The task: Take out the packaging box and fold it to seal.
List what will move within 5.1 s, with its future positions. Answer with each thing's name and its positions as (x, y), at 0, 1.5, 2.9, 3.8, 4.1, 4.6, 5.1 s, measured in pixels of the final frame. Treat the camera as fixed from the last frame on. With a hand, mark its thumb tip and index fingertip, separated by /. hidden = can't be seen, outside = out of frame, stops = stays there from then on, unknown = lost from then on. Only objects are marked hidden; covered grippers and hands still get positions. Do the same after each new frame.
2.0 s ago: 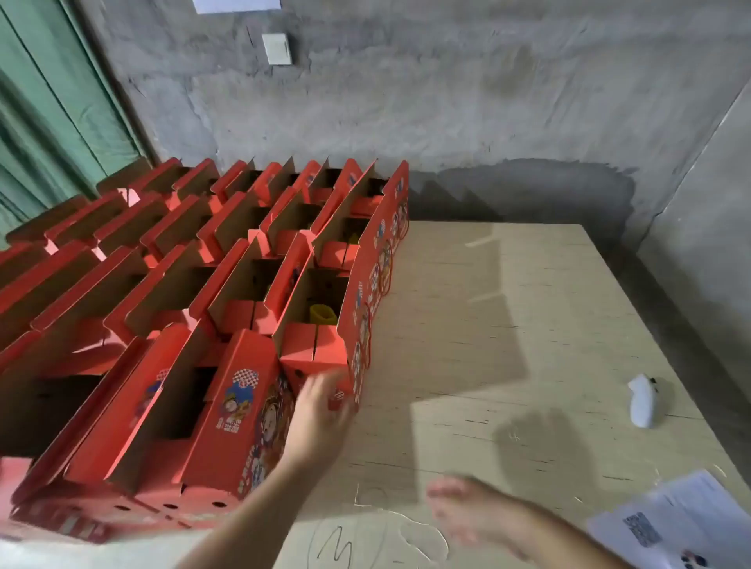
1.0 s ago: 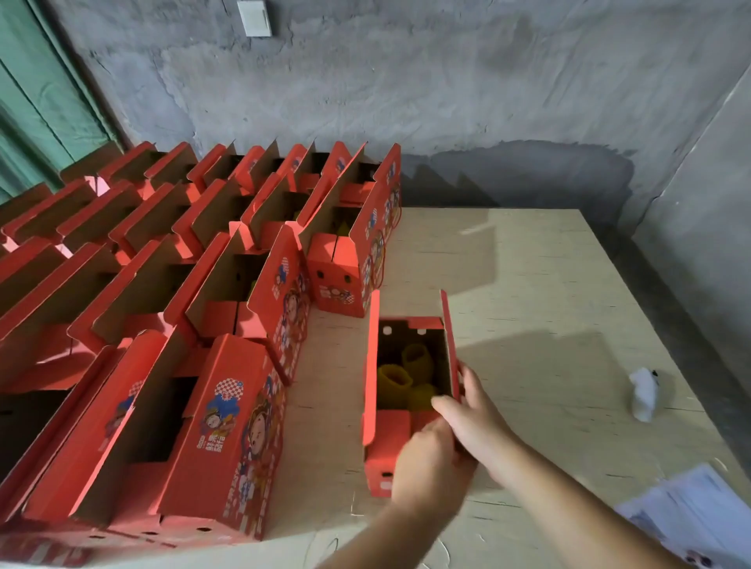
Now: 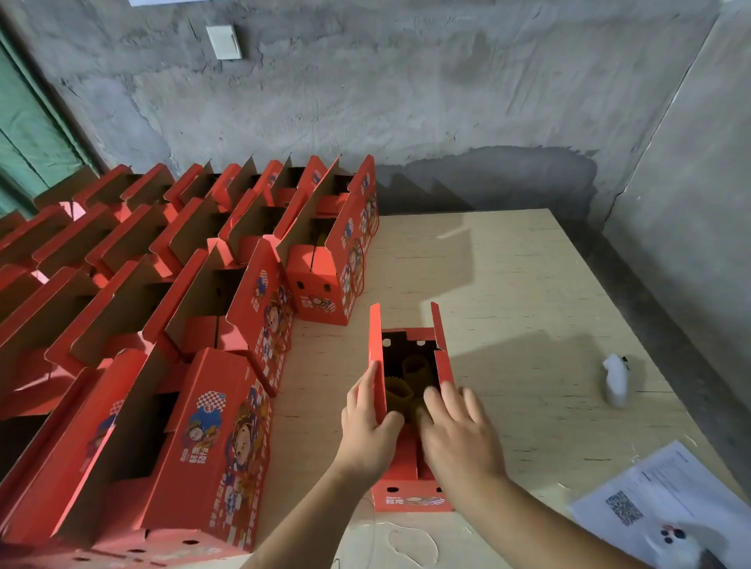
left hand: (394, 416)/(376, 360) (402, 389)/(406, 364) (409, 369)/(404, 337) (403, 392)/(399, 338) (410, 372)/(405, 335) (410, 370)/(402, 336) (398, 373)/(403, 343)
right hand: (438, 435)/(430, 421) (454, 379)/(466, 337) (433, 408)/(431, 357) (400, 374)/(425, 343) (420, 371)/(423, 324) (408, 344)/(422, 330) (405, 351)/(415, 323)

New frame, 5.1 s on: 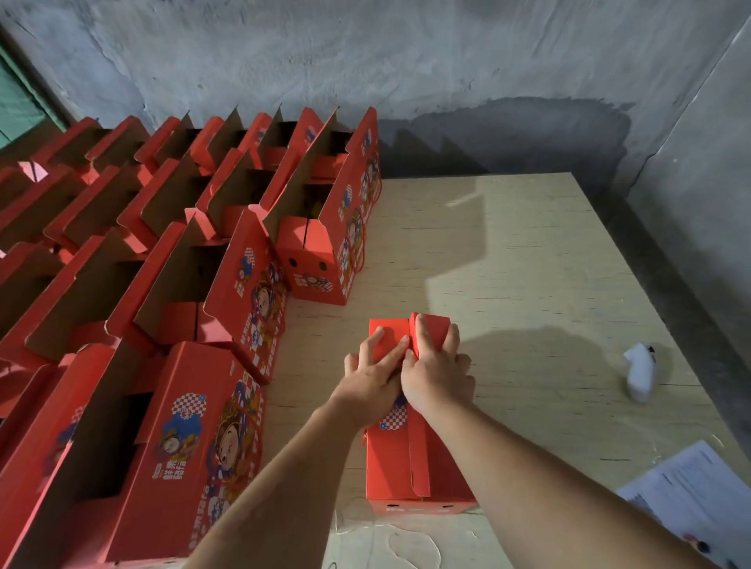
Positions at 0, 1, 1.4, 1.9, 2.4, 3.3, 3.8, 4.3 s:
left hand: (403, 372)/(409, 336) (404, 370)/(403, 337) (398, 371)/(402, 339) (419, 416)/(397, 373) (406, 419)/(400, 380) (412, 421)/(411, 384) (402, 425)/(413, 381) (411, 421)/(407, 385)
right hand: (410, 346)/(422, 314) (417, 352)/(423, 314) (407, 349)/(419, 314) (425, 404)/(435, 364) (408, 440)/(433, 384) (433, 443)/(425, 386) (417, 437)/(428, 387) (422, 435)/(429, 386)

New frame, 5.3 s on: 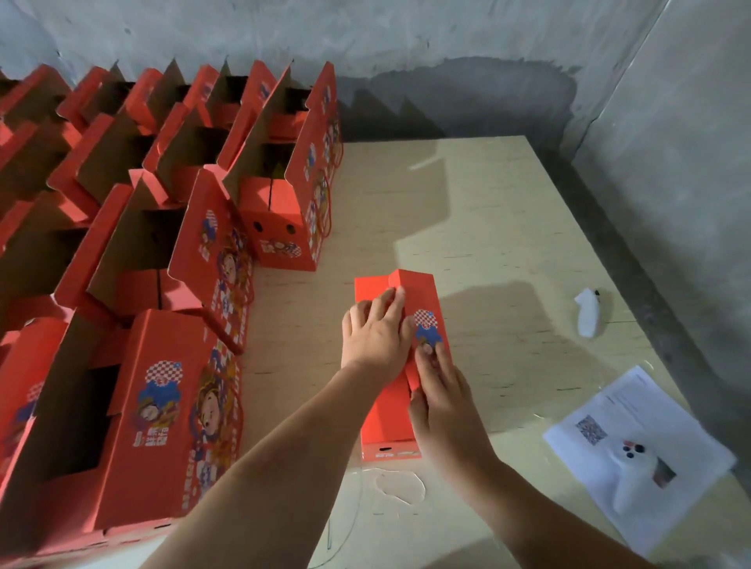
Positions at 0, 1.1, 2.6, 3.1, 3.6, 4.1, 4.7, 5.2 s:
left hand: (407, 315)/(398, 286) (414, 318)/(394, 294) (387, 313)/(383, 304) (404, 381)/(416, 356) (416, 387)/(407, 351) (432, 400)/(412, 358) (431, 395)/(403, 353) (433, 390)/(403, 352)
right hand: (419, 387)/(419, 346) (394, 412)/(419, 352) (389, 301)/(391, 277) (380, 345)/(434, 292) (409, 337)/(416, 285) (401, 325)/(409, 292) (402, 292)/(405, 277) (405, 294)/(406, 269)

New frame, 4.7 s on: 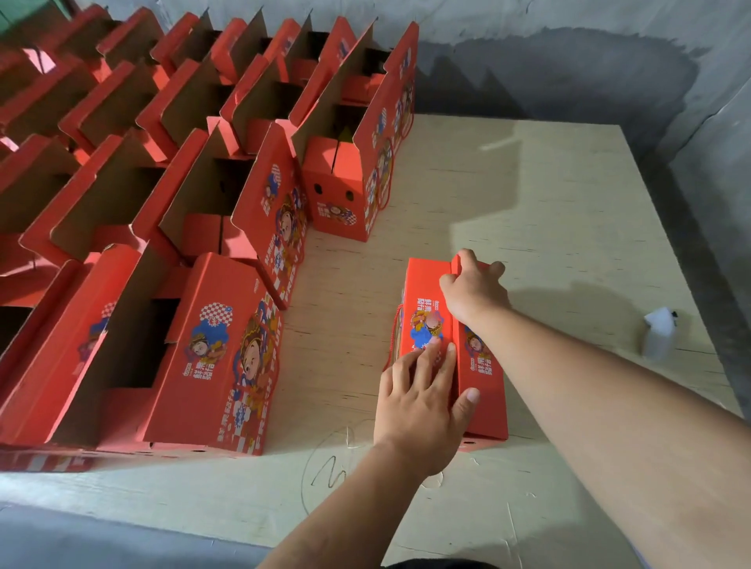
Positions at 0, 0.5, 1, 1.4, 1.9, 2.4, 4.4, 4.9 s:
left hand: (471, 388)/(447, 339) (473, 382)/(447, 338) (467, 376)/(454, 338) (472, 406)/(388, 333) (445, 391)/(403, 346) (402, 359)/(392, 369) unknown
right hand: (455, 277)/(460, 262) (457, 280)/(463, 253) (439, 276)/(453, 251) (442, 376)/(486, 319) (452, 373)/(491, 326) (479, 386)/(469, 404) unknown

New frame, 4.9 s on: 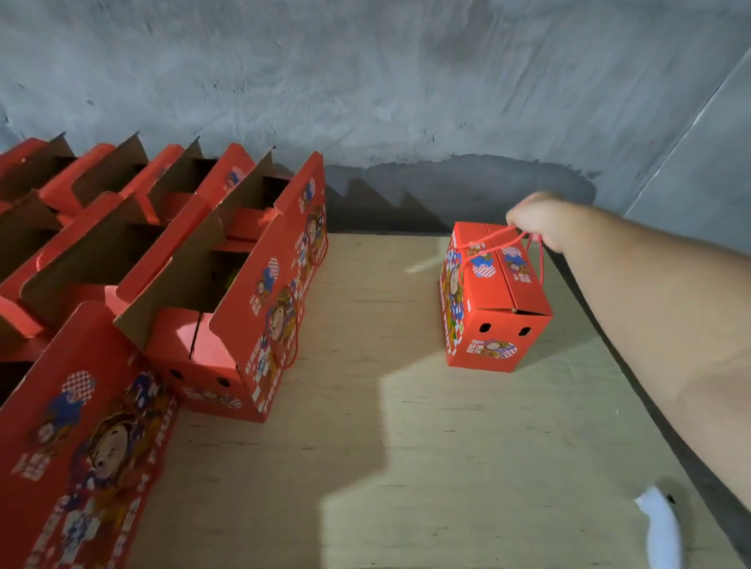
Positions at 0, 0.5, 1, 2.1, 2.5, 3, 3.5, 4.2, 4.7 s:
red cardboard gift box: (217, 317) (215, 321) (213, 325) outside outside outside outside outside outside

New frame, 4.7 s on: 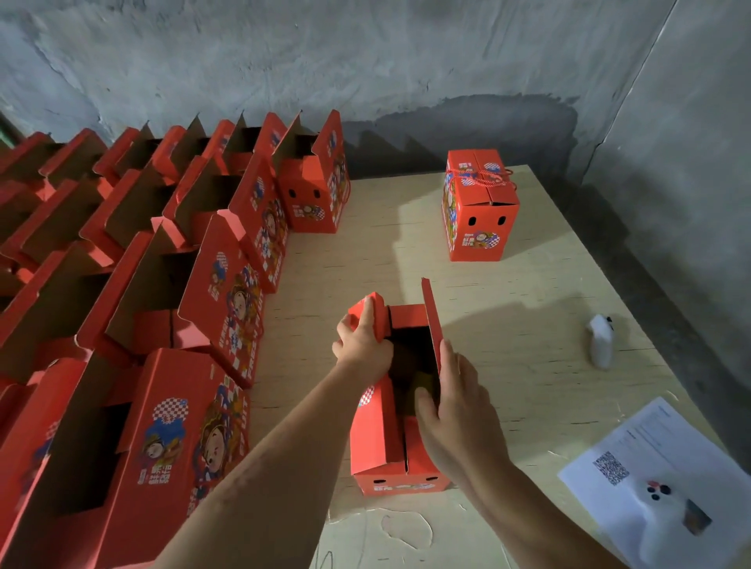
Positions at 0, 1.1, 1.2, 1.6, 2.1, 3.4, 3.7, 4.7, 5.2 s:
left hand: (378, 345)/(371, 295) (394, 358)/(384, 315) (396, 355)/(385, 316) (421, 414)/(405, 366) (400, 427)/(383, 364) (411, 406)/(391, 367) (417, 410)/(393, 368) (411, 465)/(363, 378) (399, 438)/(351, 379)
right hand: (420, 387)/(447, 336) (406, 357)/(402, 324) (421, 377)/(417, 353) (400, 348)/(389, 332) (396, 341)/(401, 311) (389, 347)/(394, 318) (397, 358)/(398, 328) (399, 411)/(405, 355) (395, 418)/(390, 375)

